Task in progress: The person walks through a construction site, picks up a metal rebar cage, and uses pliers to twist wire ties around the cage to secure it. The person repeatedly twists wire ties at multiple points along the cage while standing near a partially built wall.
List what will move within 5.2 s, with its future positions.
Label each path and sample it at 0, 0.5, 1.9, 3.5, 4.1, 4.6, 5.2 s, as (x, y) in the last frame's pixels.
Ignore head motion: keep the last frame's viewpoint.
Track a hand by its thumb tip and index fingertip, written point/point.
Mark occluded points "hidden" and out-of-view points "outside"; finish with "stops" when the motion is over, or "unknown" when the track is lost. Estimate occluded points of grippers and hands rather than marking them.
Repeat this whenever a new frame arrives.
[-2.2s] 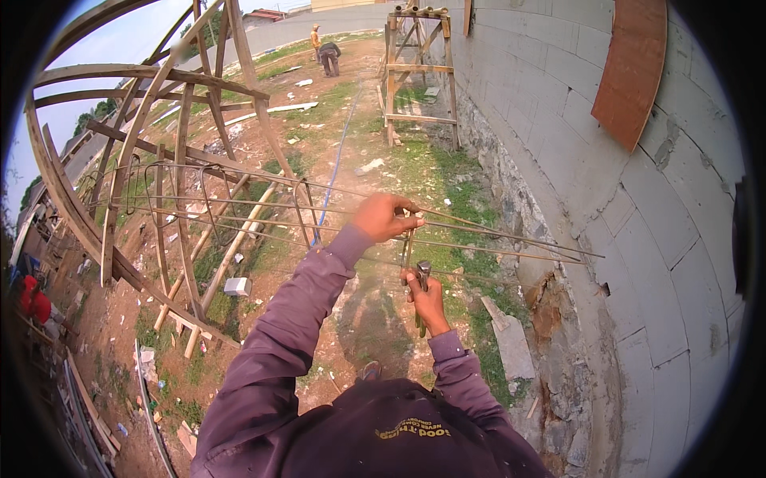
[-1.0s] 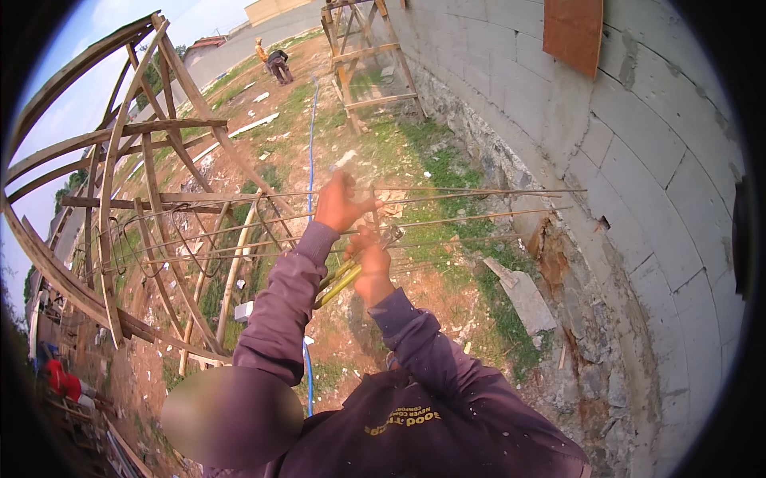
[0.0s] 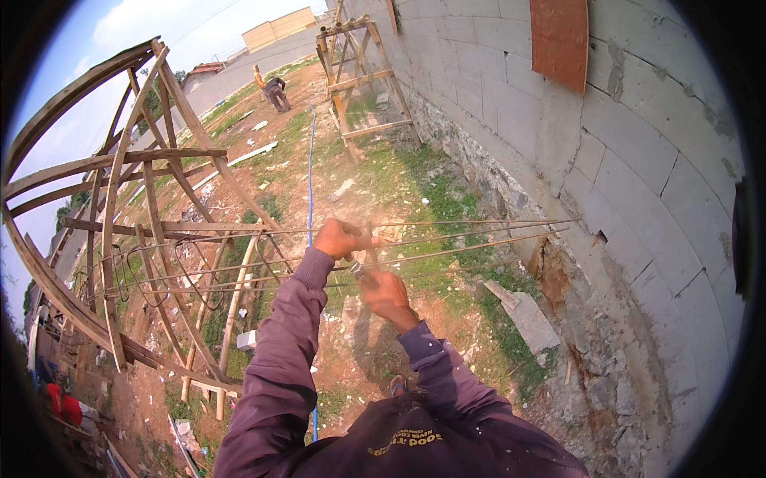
yellow-handled pliers: (372, 284) (400, 282) (428, 238) (397, 282) (414, 249) stops
metal rebar cage: (323, 250) (326, 251) (328, 256) (319, 270) (321, 264) (308, 267) (308, 257)
left hand: (377, 244)/(356, 235) (377, 235)/(365, 241) (375, 252)/(363, 247) (379, 251)/(369, 248) (376, 261)/(375, 246) (377, 266)/(376, 243) (376, 241)/(381, 219)
right hand: (362, 281)/(364, 277) (379, 281)/(384, 270) (408, 246)/(397, 227) (392, 277)/(392, 261) (386, 259)/(374, 248) (380, 271)/(385, 245) (388, 258)/(383, 236)

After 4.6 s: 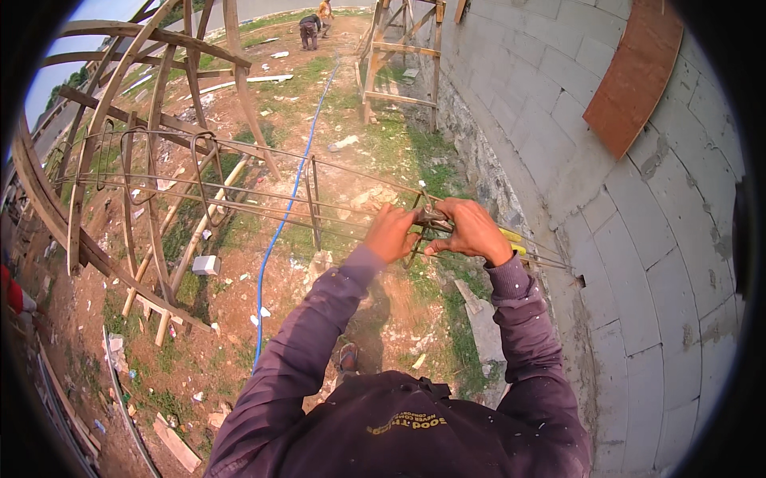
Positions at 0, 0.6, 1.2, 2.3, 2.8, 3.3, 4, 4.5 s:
yellow-handled pliers: (469, 229) (469, 227) (460, 239) (508, 240) (476, 206) (471, 221) (462, 271) (470, 256)
metal rebar cage: (341, 210) (344, 199) (343, 199) (336, 208) (326, 213) (324, 216) (332, 215) (337, 216)
left hand: (414, 233)/(424, 210) (425, 209)/(439, 190) (426, 213)/(435, 198) (426, 220)/(434, 207) (423, 224)/(433, 208) (422, 223)/(429, 208) (416, 228)/(427, 215) (420, 229)/(430, 217)
right hand: (430, 240)/(442, 217) (437, 229)/(444, 207) (446, 193)/(442, 216) (521, 265)/(495, 233) (504, 207)/(461, 201) (489, 225)/(487, 216) (454, 283)/(458, 285) (461, 289)/(466, 281)

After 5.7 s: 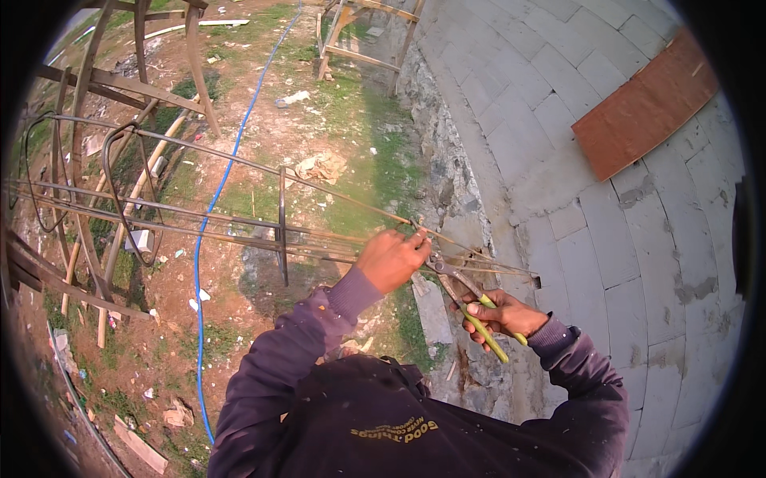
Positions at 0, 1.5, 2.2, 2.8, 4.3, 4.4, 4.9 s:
yellow-handled pliers: (469, 301) (449, 294) (432, 315) (454, 311) (434, 305) (438, 298) (430, 308)
metal rebar cage: (299, 228) (294, 228) (296, 225) (298, 225) (296, 223) (295, 221) (280, 228)
left hand: (409, 256)/(423, 242) (404, 266)/(419, 239) (401, 255)/(426, 230) (410, 259)/(428, 236) (414, 241)/(403, 227) (414, 239)/(402, 226) (410, 246)/(398, 230)
right hand: (470, 311)/(457, 309) (460, 316)/(465, 296) (423, 348)/(420, 340) (464, 326)/(437, 315) (436, 329)/(429, 314) (441, 321)/(444, 295) (448, 307)/(427, 333)

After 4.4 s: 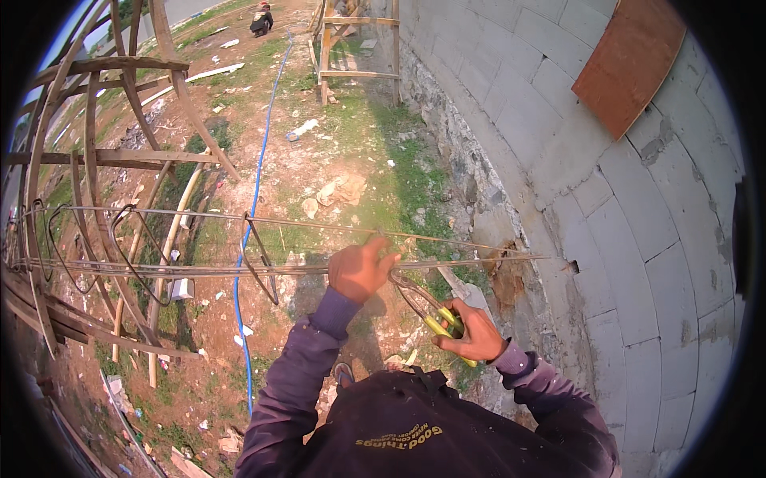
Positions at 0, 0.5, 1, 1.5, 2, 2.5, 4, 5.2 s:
yellow-handled pliers: (433, 313) (426, 326) (440, 314) (439, 343) (421, 331) (530, 308) (437, 336) hidden
metal rebar cage: (285, 258) (271, 267) (265, 269) (267, 269) (263, 269) (277, 269) (215, 149) (215, 149)
left hand: (397, 257)/(385, 245) (395, 265)/(382, 250) (402, 267)/(391, 254) (409, 271)/(399, 258) (409, 270)/(397, 259) (408, 289)/(405, 268) (417, 334)/(404, 310) unknown
right hand: (438, 337)/(442, 309) (446, 322)/(424, 351) (449, 344)/(459, 314) (455, 350)/(445, 358) (453, 347)/(456, 350) (515, 344)/(507, 344) (459, 335)/(429, 355) (320, 379)/(324, 379)

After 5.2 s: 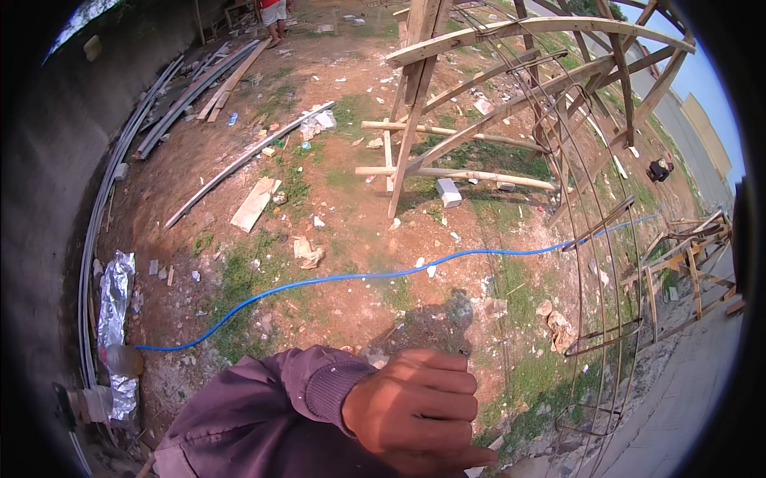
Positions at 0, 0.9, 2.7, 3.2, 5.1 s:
yellow-handled pliers: hidden (459, 273) (405, 243) (383, 327) outside
left hand: (501, 464)/(443, 446) (392, 58)/(381, 65) unknown
right hand: (446, 372)/(443, 374) (449, 270)/(448, 278) (406, 236)/(407, 234) (402, 326)/(420, 320) outside

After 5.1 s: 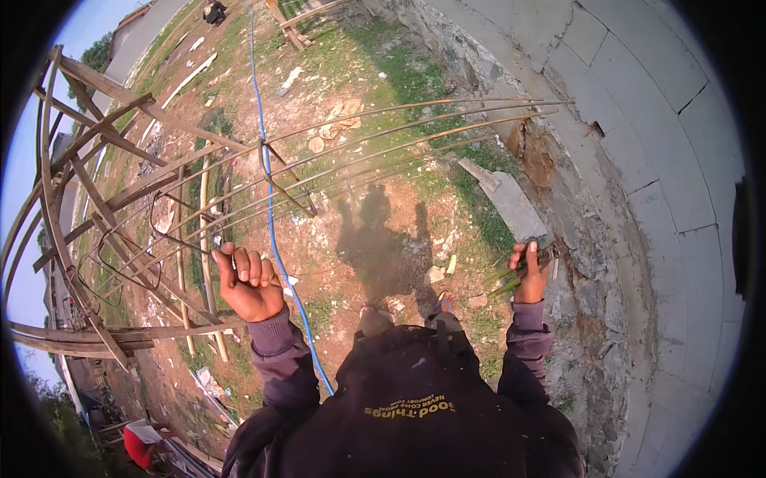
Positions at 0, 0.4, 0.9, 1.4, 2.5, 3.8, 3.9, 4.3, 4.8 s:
yellow-handled pliers: (524, 270) (441, 291) (403, 357) (402, 349) (392, 264) (386, 249) (378, 246) (347, 242) (342, 253)
metal rebar cage: (305, 167) (305, 167) (305, 167) (305, 167) (305, 167) (230, 206) (228, 207) (229, 213) (237, 205)
left hand: (221, 257)/(237, 249) (194, 336)/(205, 323) (188, 404)/(188, 392) (186, 366)/(190, 353) (336, 212)/(307, 179) (329, 213)/(319, 208) (330, 218)/(320, 210) (313, 222)/(309, 211) (321, 221)/(319, 214)
right hand: (515, 249)/(499, 250) (443, 253)/(413, 255) (381, 370)/(391, 370) (403, 355)/(403, 344) (376, 269)/(374, 253) (369, 246)/(373, 247) (363, 252)/(370, 251) (334, 245)/(343, 242) (331, 254)/(339, 253)

